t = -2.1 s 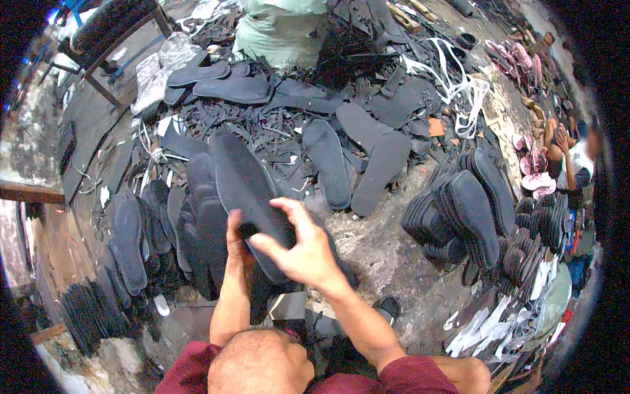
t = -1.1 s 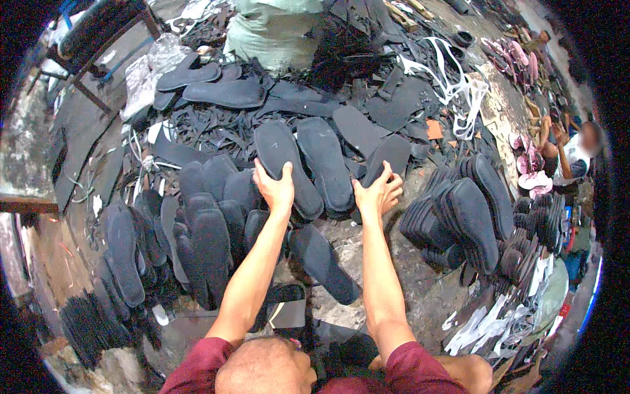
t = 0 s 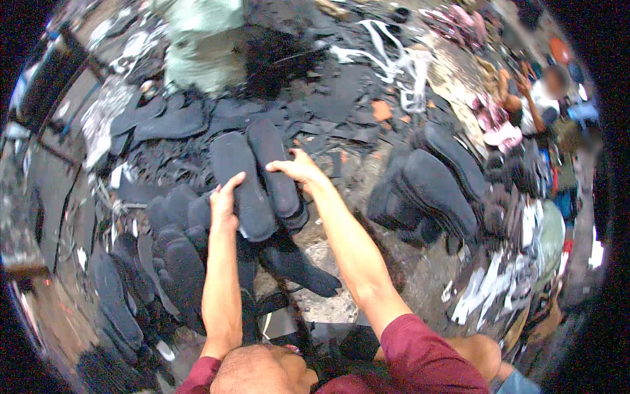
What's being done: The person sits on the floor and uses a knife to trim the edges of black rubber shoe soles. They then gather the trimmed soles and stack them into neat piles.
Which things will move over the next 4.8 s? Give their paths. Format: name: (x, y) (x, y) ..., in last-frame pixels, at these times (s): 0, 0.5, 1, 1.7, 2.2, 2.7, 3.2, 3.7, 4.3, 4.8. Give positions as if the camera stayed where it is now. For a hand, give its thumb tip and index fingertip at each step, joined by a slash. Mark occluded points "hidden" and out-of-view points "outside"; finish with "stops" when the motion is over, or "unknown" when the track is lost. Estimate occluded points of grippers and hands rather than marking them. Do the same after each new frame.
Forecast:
bunch of black rubber soles: (242, 185) (260, 150) (245, 138) (280, 137) (532, 149) (474, 160) (469, 153) stops
bunch of black rubber soles: (275, 169) (336, 202) (361, 228) (448, 193) (454, 186) stops
bunch of black rubber soles: (170, 123) (170, 123) (170, 123) (170, 123) (170, 123) (170, 123) (170, 123) (170, 123) (169, 131) (178, 138)
left hand: (244, 176)/(231, 175) (255, 171)/(245, 129) (262, 159)/(222, 141) (260, 167)/(245, 131) (486, 102)/(473, 63) (449, 117)/(444, 126) (349, 81)/(329, 63) (125, 148)/(125, 164) (129, 138)/(130, 152) (133, 153)/(128, 160)
right hand: (268, 167)/(286, 152) (333, 233)/(359, 207) (337, 240)/(359, 225) (463, 215)/(453, 173) (546, 168)/(537, 149) (493, 170)/(477, 169) (542, 160)/(551, 155) (207, 141)/(197, 127) (163, 147)/(154, 115) (171, 146)/(167, 108)

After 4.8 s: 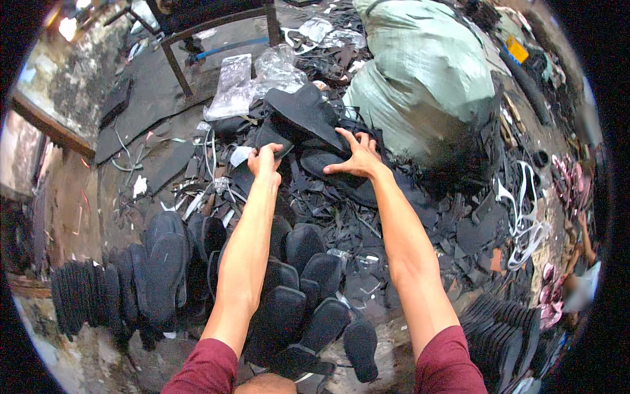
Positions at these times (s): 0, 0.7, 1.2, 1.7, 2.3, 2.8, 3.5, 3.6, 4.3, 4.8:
bunch of black rubber soles: hidden hidden hidden (387, 304) (370, 236) (363, 275) (355, 319) (369, 297) (380, 288) (389, 272)
bunch of black rubber soles: (340, 174) (421, 307) (413, 293) (447, 267) (471, 321) (471, 321) (471, 321) (471, 321) (456, 275) (453, 289)
black rubber sole: hidden (391, 382) (391, 382) (391, 382) (391, 382) (390, 379) (437, 327) (441, 330) hidden hidden
black rubber sole: hidden hidden hidden hidden (421, 314) (479, 319) (479, 319) (479, 319) hidden hidden
left hand: (273, 143)/(260, 144) (350, 265)/(345, 237) (359, 261)/(349, 242) (381, 297)/(398, 277) (374, 261)/(354, 232) (366, 284)/(362, 262) (358, 320)/(355, 302) (373, 297)/(369, 280) (382, 285)/(378, 272) (390, 269)/(386, 249)
right hand: (323, 173)/(337, 128) (401, 327)/(425, 297) (401, 295)/(412, 265) (423, 278)/(442, 255) (375, 301)/(408, 276) (371, 352)/(394, 324) (396, 332)/(424, 317) (399, 328)/(436, 319) (433, 290)/(456, 275) (434, 300)/(458, 294)

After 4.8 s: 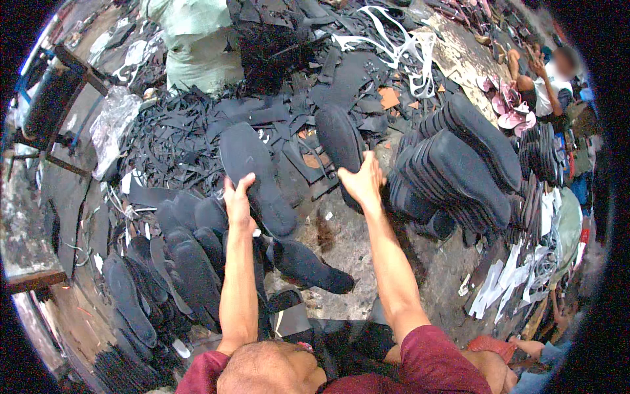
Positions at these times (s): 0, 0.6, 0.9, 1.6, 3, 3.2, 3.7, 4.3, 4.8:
bunch of black rubber soles: (257, 178) (203, 125) (257, 105) (410, 141) (493, 135) stops
bunch of black rubber soles: (343, 150) (335, 167) (536, 105) (481, 175) (456, 164) (456, 164) (462, 163) (487, 177) (487, 177)
black rubber sole: (310, 266) (310, 266) (310, 266) (310, 266) (310, 266) (310, 266) (310, 266) (297, 248) (293, 254)
black rubber sole: hidden hidden hidden hidden hidden hidden hidden (255, 331) (261, 295)
left hand: (251, 175)/(245, 164) (202, 137)/(186, 124) (229, 116)/(221, 82) (389, 170)/(367, 60) (447, 56)/(425, 58) (415, 39)/(397, 45) (390, 109)/(392, 112) (166, 322)/(148, 305) (294, 321)/(258, 306)
right hand: (342, 173)/(365, 151) (329, 198)/(362, 173) (543, 189)/(545, 98) (511, 195)/(514, 135) (537, 178)/(515, 155) (536, 194)/(518, 169) (495, 203)/(485, 187) (308, 271)/(304, 247) (287, 286)/(289, 262)

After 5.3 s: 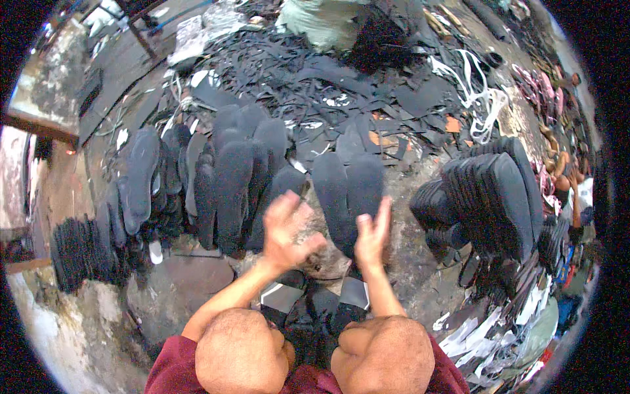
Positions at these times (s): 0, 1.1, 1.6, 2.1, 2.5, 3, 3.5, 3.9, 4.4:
black rubber sole: (366, 195) (371, 196) (370, 207) (370, 207) (370, 207) (370, 207) (370, 207) (370, 207) hidden
black rubber sole: (282, 189) (339, 197) (338, 198) (338, 198) (338, 198) (338, 198) hidden hidden hidden
black rubber sole: hidden (229, 204) (229, 204) (229, 211) (250, 198) (290, 178) (313, 189) (332, 198) hidden
bunch of black rubber soles: (205, 197) (205, 197) (205, 197) (205, 190) (206, 193) (229, 171) (357, 186) (406, 178) (383, 203)
black rubber sole: hidden hidden hidden hidden hidden hidden (239, 158) (232, 159) (346, 200)
left hand: (311, 236)/(301, 208) (334, 208)/(319, 195) (248, 238)/(238, 222) (227, 212)/(206, 198) (224, 200)/(194, 180) (253, 192)/(218, 168) (285, 222)/(259, 173) (247, 191)/(218, 164) (342, 210)/(315, 184)
right hand: (360, 219)/(383, 199) (372, 205)/(393, 180) (263, 229)/(266, 209) (251, 219)/(253, 208) (258, 203)/(268, 191) (297, 187)/(312, 173) (348, 200)/(380, 185) (387, 209)/(420, 188) (380, 212)/(380, 206)

